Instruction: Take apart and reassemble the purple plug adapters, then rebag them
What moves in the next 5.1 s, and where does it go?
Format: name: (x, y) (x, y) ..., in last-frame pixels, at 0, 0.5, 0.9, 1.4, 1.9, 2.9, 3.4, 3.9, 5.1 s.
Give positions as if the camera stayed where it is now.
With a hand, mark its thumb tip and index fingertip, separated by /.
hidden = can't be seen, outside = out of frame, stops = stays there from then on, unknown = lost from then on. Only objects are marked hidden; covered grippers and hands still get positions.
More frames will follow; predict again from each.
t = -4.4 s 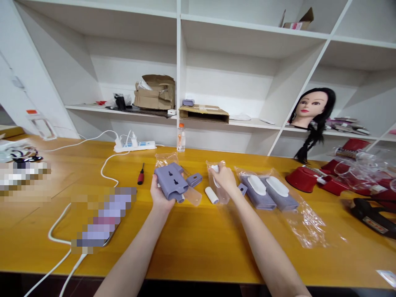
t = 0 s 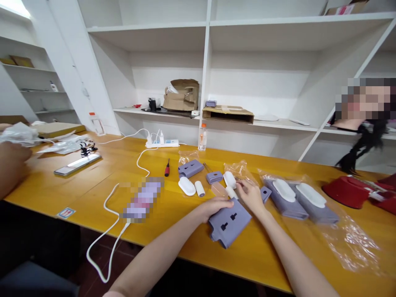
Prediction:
large purple adapter housing: (230, 222) (228, 210) (223, 192) (215, 185) (210, 179) (208, 176) (206, 175) (213, 180) (200, 173)
left hand: (235, 204)/(237, 206) (227, 191)/(231, 199) (213, 178)/(225, 180) (204, 174)/(218, 176) (200, 170)/(211, 171) (199, 167)/(208, 168) (201, 168)/(204, 168) (208, 173)/(213, 174) (194, 166)/(200, 165)
right hand: (239, 184)/(236, 184) (240, 183)/(238, 182) (237, 186)/(237, 184) (239, 185)/(239, 183) (241, 180)/(238, 181) (263, 179)/(262, 184) (243, 185)/(243, 185) (238, 190)/(241, 186) (261, 197)/(262, 180)

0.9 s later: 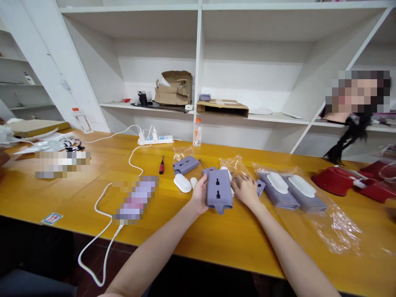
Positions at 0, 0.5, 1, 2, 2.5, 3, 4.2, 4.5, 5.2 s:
large purple adapter housing: (219, 189) (210, 182) (205, 176) (203, 172) (202, 172) (209, 177) (196, 170) (215, 186) (219, 216)
small purple end cap: (260, 186) (260, 186) (260, 186) (260, 186) (260, 186) (260, 186) (257, 186) (256, 172) (232, 182)
left hand: (208, 174)/(221, 176) (199, 171)/(214, 172) (195, 167)/(207, 167) (194, 164)/(203, 164) (196, 165)/(199, 165) (204, 169)/(209, 171) (188, 163)/(195, 162) (212, 174)/(216, 181) (224, 201)/(226, 203)
right hand: (232, 181)/(233, 179) (234, 180)/(234, 178) (236, 175)/(234, 176) (257, 174)/(256, 178) (239, 180)/(239, 180) (234, 185)/(237, 181) (256, 191)/(256, 174) (254, 180)/(257, 159) (237, 196)/(231, 170)

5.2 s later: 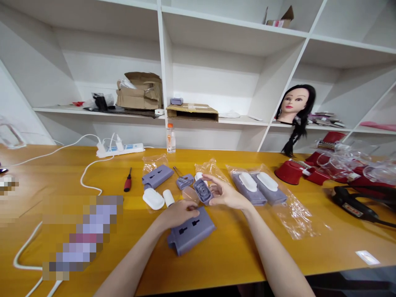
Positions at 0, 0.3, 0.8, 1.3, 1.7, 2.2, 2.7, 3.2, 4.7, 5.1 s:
large purple adapter housing: (192, 230) (192, 230) (192, 230) (192, 230) (192, 230) (192, 230) (197, 231) (166, 183) (177, 181) (175, 178)
small purple end cap: (202, 191) (198, 196) (193, 195) (197, 193) (195, 192) (200, 195) (220, 181) (219, 179) (202, 187) (202, 187)
left hand: (197, 211)/(200, 212) (189, 187)/(193, 184) (188, 185)/(190, 181) (189, 186)/(190, 179) (185, 184)/(188, 179) (190, 185)/(192, 183) (207, 245)/(205, 206) (154, 174)/(163, 170) (172, 178)/(167, 174) (181, 181)/(186, 176)
right hand: (210, 204)/(202, 176) (208, 210)/(197, 183) (200, 207)/(197, 192) (205, 201)/(197, 190) (201, 205)/(196, 182) (202, 187)/(196, 185) (222, 175)/(218, 175) (225, 174)/(221, 173) (202, 184)/(203, 175) (202, 185)/(203, 175)

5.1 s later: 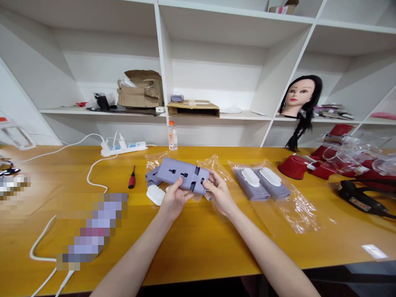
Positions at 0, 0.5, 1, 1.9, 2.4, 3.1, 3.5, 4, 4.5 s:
left hand: (183, 177)/(188, 172) (182, 176)/(184, 171) (180, 176)/(176, 170) (178, 177)/(174, 168) (177, 177)/(173, 169) (179, 177)/(174, 169) (180, 178)/(176, 170) stops
right hand: (204, 181)/(205, 171) (203, 184)/(205, 171) (199, 190)/(205, 168) stops

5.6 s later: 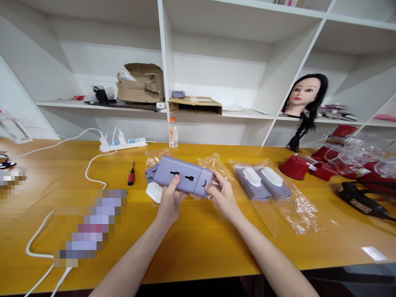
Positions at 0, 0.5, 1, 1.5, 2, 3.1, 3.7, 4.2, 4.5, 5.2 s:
large purple adapter housing: (178, 175) (182, 176) (177, 176) (178, 177) (176, 176) (170, 182) (171, 184) (163, 177) (167, 179) (168, 176)
small purple end cap: (204, 182) (208, 183) (202, 182) (203, 182) (201, 185) (197, 195) (199, 196) (197, 193) (197, 191) (194, 188)
left hand: (179, 174)/(179, 168) (184, 180)/(178, 170) (178, 173)/(178, 168) (181, 177)/(178, 170) (174, 171)/(184, 168) (170, 183)/(176, 168) (174, 189)/(174, 167) (160, 177)/(167, 162) (164, 174)/(172, 163) (164, 169)/(172, 166)
right hand: (207, 187)/(205, 169) (211, 188)/(207, 171) (200, 197)/(205, 165) (195, 199)/(205, 168) (202, 192)/(200, 175) (185, 212)/(195, 179) (186, 214)/(197, 180) (187, 208)/(196, 179) (190, 208)/(197, 172) (194, 201)/(196, 175)

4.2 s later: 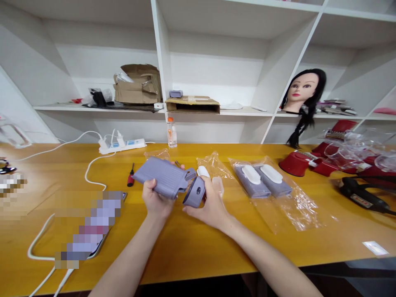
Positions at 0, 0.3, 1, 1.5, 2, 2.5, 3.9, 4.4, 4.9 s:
large purple adapter housing: (161, 177) (165, 179) (166, 176) (168, 170) (169, 171) (169, 170) (170, 171) (171, 174) (173, 176)
small purple end cap: (195, 192) (195, 190) (192, 187) (195, 185) stops
left hand: (157, 178)/(164, 162) (162, 174)/(170, 163) (162, 170)/(170, 166) (171, 172)/(169, 166) (175, 175)/(168, 169) (175, 174)/(167, 164) (175, 174)/(169, 166) (177, 176)/(168, 168) (179, 176)/(173, 169)
right hand: (186, 208)/(194, 178) (189, 207)/(195, 172) (193, 201)/(194, 174) (193, 196)/(199, 172) (192, 198)/(201, 174) (195, 195)/(201, 173) (196, 194)/(202, 172) (194, 194)/(198, 175) (195, 191)/(199, 172)

